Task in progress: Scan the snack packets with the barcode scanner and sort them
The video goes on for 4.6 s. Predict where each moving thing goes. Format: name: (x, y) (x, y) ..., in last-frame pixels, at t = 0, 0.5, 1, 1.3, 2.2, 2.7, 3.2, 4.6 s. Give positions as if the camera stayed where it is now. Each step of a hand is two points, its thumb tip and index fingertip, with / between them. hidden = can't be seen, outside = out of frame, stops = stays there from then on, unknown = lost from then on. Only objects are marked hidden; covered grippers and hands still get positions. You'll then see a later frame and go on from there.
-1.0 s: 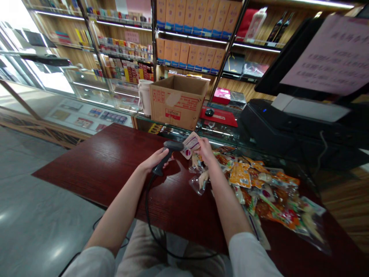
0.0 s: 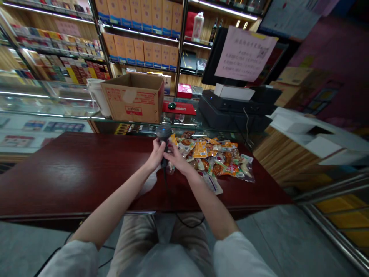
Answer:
black handheld barcode scanner: (164, 141) (209, 151) (200, 148) (191, 146) (190, 148) (195, 147) (195, 146) (192, 147)
white snack packet with red spot: (166, 143) (179, 149) (174, 143) (167, 133) (163, 135) (140, 137) (128, 139) (128, 139)
clear chicken foot packet: hidden hidden hidden hidden (165, 147) (165, 147) (164, 143) (160, 141)
left hand: (163, 141)/(162, 139) (173, 148)/(165, 139) (166, 149)/(158, 141) (163, 145)/(158, 143) (152, 140)/(152, 142) (143, 144)/(138, 141) (169, 154)/(164, 144) (155, 142)/(160, 141)
right hand: (163, 153)/(165, 144) (207, 154)/(207, 154) (197, 149)/(197, 148) (189, 149)/(186, 148) (187, 153)/(186, 152) (191, 151)/(192, 149) (191, 151)/(192, 149) (190, 151)/(189, 151)

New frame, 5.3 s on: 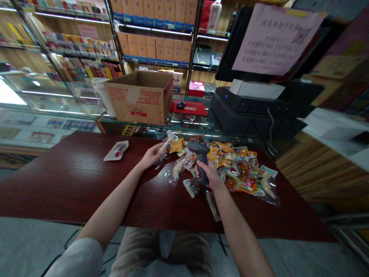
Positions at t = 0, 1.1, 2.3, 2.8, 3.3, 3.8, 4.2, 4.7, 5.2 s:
clear chicken foot packet: (165, 145) (149, 143) (109, 151) stops
yellow square snack packet: (176, 145) (176, 145) (175, 146) (171, 151) (161, 149) (121, 150) stops
orange and green meat snack packet: hidden hidden hidden hidden (177, 152) (177, 152) (179, 150) (172, 151) (168, 157)
left hand: (166, 152)/(166, 144) (146, 149)/(144, 147) (174, 154)/(170, 147) (170, 160)/(167, 154) (159, 157)/(156, 149) (144, 149)/(137, 150) (181, 154)/(176, 148) (168, 151)/(166, 146) (162, 146)/(167, 144)
right hand: (196, 160)/(197, 159) (202, 156)/(199, 158) (201, 158)/(199, 159) (196, 162)/(194, 161) (197, 161)/(196, 160) (202, 158)/(201, 158) (205, 156)/(204, 157) (202, 159)/(199, 159) (195, 164)/(195, 165)

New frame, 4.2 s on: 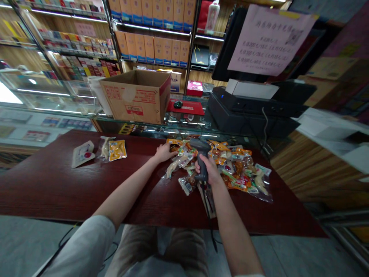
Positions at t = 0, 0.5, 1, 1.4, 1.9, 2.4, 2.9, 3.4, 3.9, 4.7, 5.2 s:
black handheld barcode scanner: (202, 152) (198, 154) (191, 158) (190, 159) (186, 161) (185, 163) (183, 164) (188, 161) (198, 156) (198, 157) (190, 160)
orange and green meat snack packet: (174, 148) (166, 148) (162, 155) (161, 154) (153, 157) (142, 157) (147, 160) (147, 158) (129, 150) (126, 152) (126, 152)
clear chicken foot packet: (172, 168) (172, 168) (172, 168) (172, 168) (172, 168) (172, 168) (172, 168) (172, 168) (172, 168) (166, 159) (157, 167)
left hand: (177, 153)/(172, 147) (164, 150)/(161, 145) (157, 145)/(163, 143) (157, 147)/(160, 147) (156, 144)/(156, 147) (156, 148)/(152, 150) (154, 149)/(160, 151) (151, 145)/(150, 145) (147, 148)/(145, 147) (171, 159)/(164, 155) (163, 150)/(161, 147)
right hand: (199, 154)/(199, 156) (196, 157)/(194, 157) (189, 162)/(190, 163) (187, 162)/(188, 163) (184, 165)/(182, 166) (184, 167)/(181, 167) (181, 168)/(179, 170) (186, 164)/(184, 166) (195, 157)/(196, 157) (194, 158)/(194, 159) (186, 162)/(186, 163)

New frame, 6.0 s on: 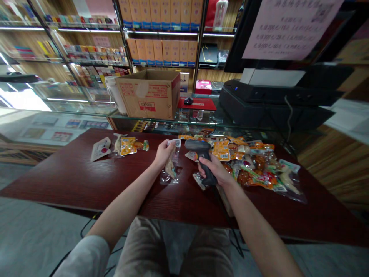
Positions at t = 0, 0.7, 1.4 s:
left hand: (176, 141)/(171, 147) (173, 142)/(172, 146) (169, 138)/(167, 144)

